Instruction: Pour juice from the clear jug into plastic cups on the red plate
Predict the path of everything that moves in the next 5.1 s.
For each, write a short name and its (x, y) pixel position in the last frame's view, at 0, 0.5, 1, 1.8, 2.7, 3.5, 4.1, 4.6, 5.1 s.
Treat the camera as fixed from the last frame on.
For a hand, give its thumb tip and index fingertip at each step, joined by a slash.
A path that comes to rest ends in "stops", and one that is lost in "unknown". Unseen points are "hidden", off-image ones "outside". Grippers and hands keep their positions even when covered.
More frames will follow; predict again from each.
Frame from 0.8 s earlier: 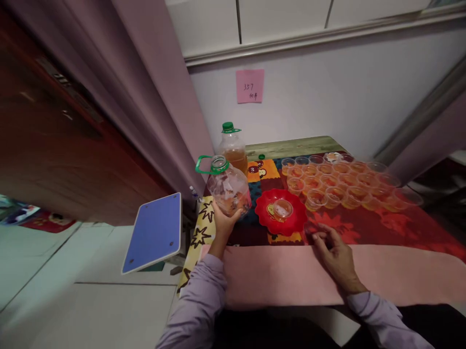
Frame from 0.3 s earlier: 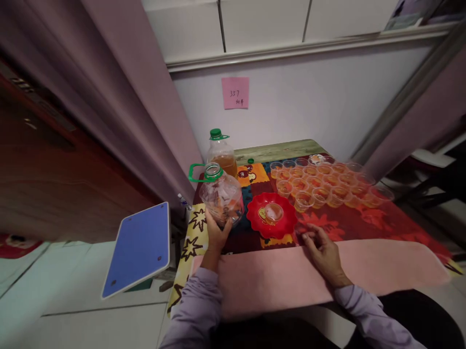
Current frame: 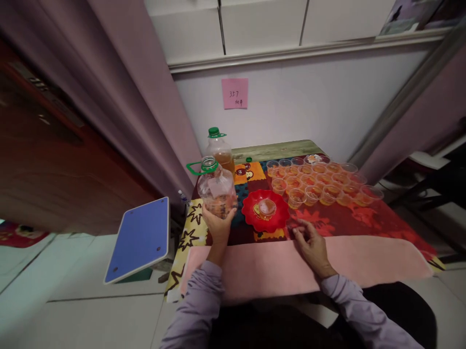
left hand: (233, 209)/(204, 202) (225, 227)/(209, 222) (253, 248)/(244, 259) (310, 204)/(309, 156) (292, 197)/(271, 165) (253, 258)/(251, 261) (257, 217)/(249, 226) (258, 218)/(250, 222) (257, 224)/(250, 226)
right hand: (294, 229)/(296, 221) (296, 229)/(297, 220) (297, 229)/(294, 234) (336, 198)/(363, 155) (344, 196)/(359, 156) (300, 238)/(304, 246) (263, 216)/(272, 198) (262, 215)/(268, 202) (262, 212)/(270, 199)

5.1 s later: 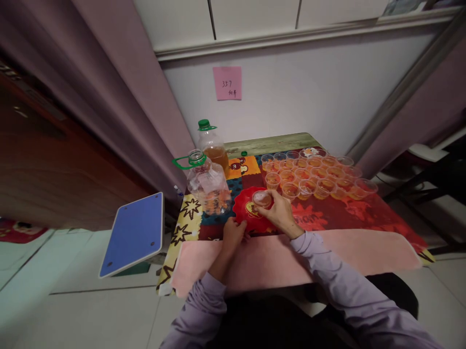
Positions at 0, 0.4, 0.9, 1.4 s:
clear empty jug with green handle: (209, 185) (209, 185) (205, 179) (249, 180)
small clear plastic cup of juice: (263, 201) (277, 200) (288, 205) (301, 206)
left hand: (249, 219)/(242, 221) (221, 207)/(176, 198) (221, 191)/(180, 187) (266, 200)/(238, 185)
right hand: (254, 207)/(263, 194) (268, 207)/(276, 194) (280, 213)/(289, 199) (291, 214)/(302, 200)

